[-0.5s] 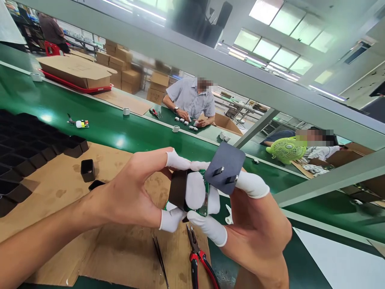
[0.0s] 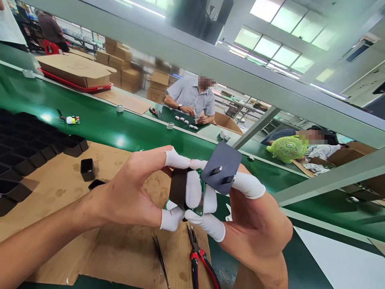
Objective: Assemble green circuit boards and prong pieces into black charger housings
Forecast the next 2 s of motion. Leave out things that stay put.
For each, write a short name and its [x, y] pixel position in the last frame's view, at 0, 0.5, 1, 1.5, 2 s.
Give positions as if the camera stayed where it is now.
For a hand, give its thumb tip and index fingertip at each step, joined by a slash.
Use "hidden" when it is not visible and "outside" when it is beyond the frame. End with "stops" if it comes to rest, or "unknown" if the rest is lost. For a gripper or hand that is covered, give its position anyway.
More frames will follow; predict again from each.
green circuit board with black prong piece: [203, 189] [196, 188] [198, 185] [196, 182] [195, 180]
left hand: [181, 207]/[204, 174] [182, 208]/[199, 175] [178, 201]/[200, 171] [180, 201]/[198, 173] [184, 203]/[198, 166]
right hand: [188, 210]/[207, 170] [177, 213]/[190, 174] [219, 174]/[201, 168] [183, 197]/[190, 169] [211, 170]/[195, 156]

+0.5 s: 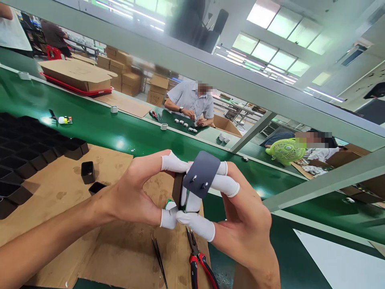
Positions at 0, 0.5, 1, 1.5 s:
left hand: [180, 210]/[197, 177] [177, 203]/[197, 173] [178, 202]/[195, 175] [183, 205]/[196, 169]
right hand: [175, 215]/[187, 176] [215, 176]/[198, 170] [181, 198]/[188, 171] [207, 173]/[193, 159]

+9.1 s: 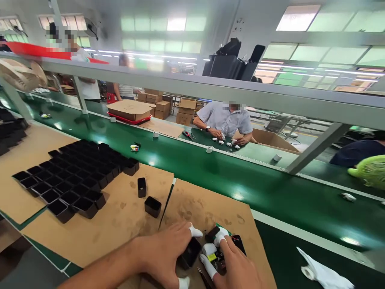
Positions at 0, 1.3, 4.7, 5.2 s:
black charger housing: [190, 252] [251, 224] hidden [270, 241]
left hand: outside/[197, 243] [234, 226]/[270, 204] unknown

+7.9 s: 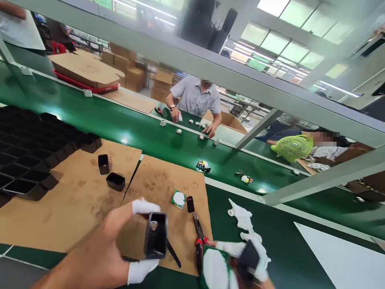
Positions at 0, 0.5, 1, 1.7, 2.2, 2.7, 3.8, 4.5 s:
black charger housing: [156, 235] [153, 229] [152, 225] [158, 186] [187, 180] [204, 172] [200, 169] [198, 169]
green circuit board with black prong piece: [224, 268] [163, 218] stops
green circuit board with black prong piece: [245, 178] [245, 178] [245, 178] [227, 172] [256, 143] [242, 187] [222, 179] [218, 178]
right hand: [198, 263]/[200, 245] [174, 210]/[175, 203] [179, 197]/[182, 189] [218, 170]/[222, 169] [248, 142]/[238, 139] [237, 202]/[257, 157] [201, 196]/[235, 155] [205, 189]/[227, 156]

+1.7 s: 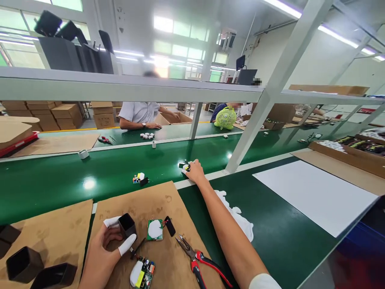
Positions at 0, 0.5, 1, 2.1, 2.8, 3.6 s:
black charger housing: [127, 227] [138, 211] [137, 201] [127, 202] stops
green circuit board with black prong piece: [186, 167] [176, 139] [171, 197] [148, 202] [144, 203] [143, 205]
left hand: [133, 238]/[122, 221] [137, 225]/[137, 200] [139, 217]/[133, 179] [131, 210]/[130, 176] [129, 211]/[130, 179] [129, 212]/[132, 180]
right hand: [183, 167]/[186, 163] [172, 140]/[170, 138] [160, 232]/[151, 170] [140, 236]/[133, 178] [144, 221]/[127, 183] [145, 222]/[129, 183]

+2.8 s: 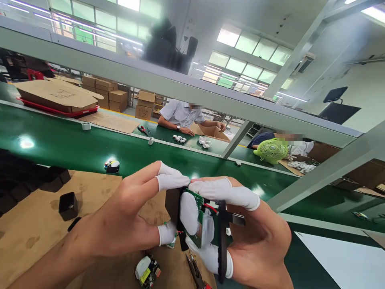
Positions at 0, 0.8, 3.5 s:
left hand: [169, 213]/[193, 187] [169, 214]/[195, 189] [165, 217]/[179, 195]
right hand: [187, 234]/[203, 194] [188, 236]/[205, 195] [193, 229]/[211, 188]

